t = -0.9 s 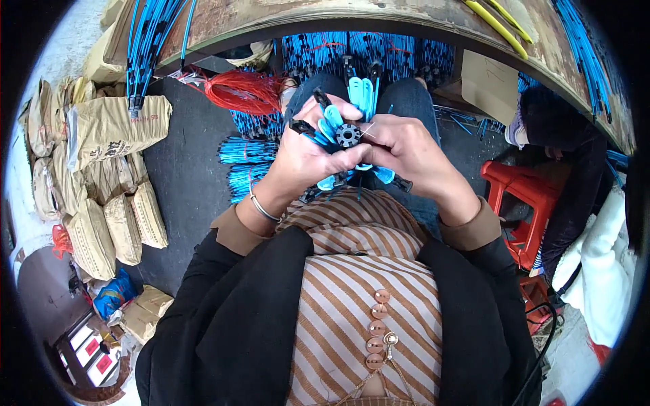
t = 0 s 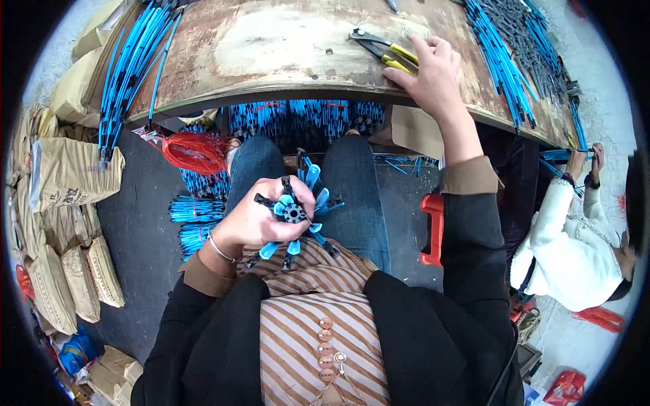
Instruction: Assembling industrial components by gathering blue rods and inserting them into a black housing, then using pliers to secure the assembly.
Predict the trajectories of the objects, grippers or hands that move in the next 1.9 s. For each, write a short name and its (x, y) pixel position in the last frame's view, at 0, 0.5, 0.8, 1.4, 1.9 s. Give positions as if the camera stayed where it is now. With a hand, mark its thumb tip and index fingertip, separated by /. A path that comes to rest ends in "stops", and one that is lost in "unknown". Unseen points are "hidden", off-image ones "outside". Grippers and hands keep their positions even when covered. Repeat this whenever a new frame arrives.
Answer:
blue rod assembly with black hub: (294, 213) (284, 194) (287, 198) (293, 190) (286, 200)
yellow-handled pliers: (389, 52) (406, 165) (359, 187) (350, 188) (344, 223)
left hand: (305, 220)/(308, 207) (300, 203)/(298, 187) (307, 212)/(302, 191) (315, 210)/(308, 182) (303, 233)/(309, 201)
right hand: (399, 60)/(414, 38) (385, 181)/(389, 138) (373, 194)/(368, 167) (364, 190)/(346, 181) (371, 254)/(345, 231)

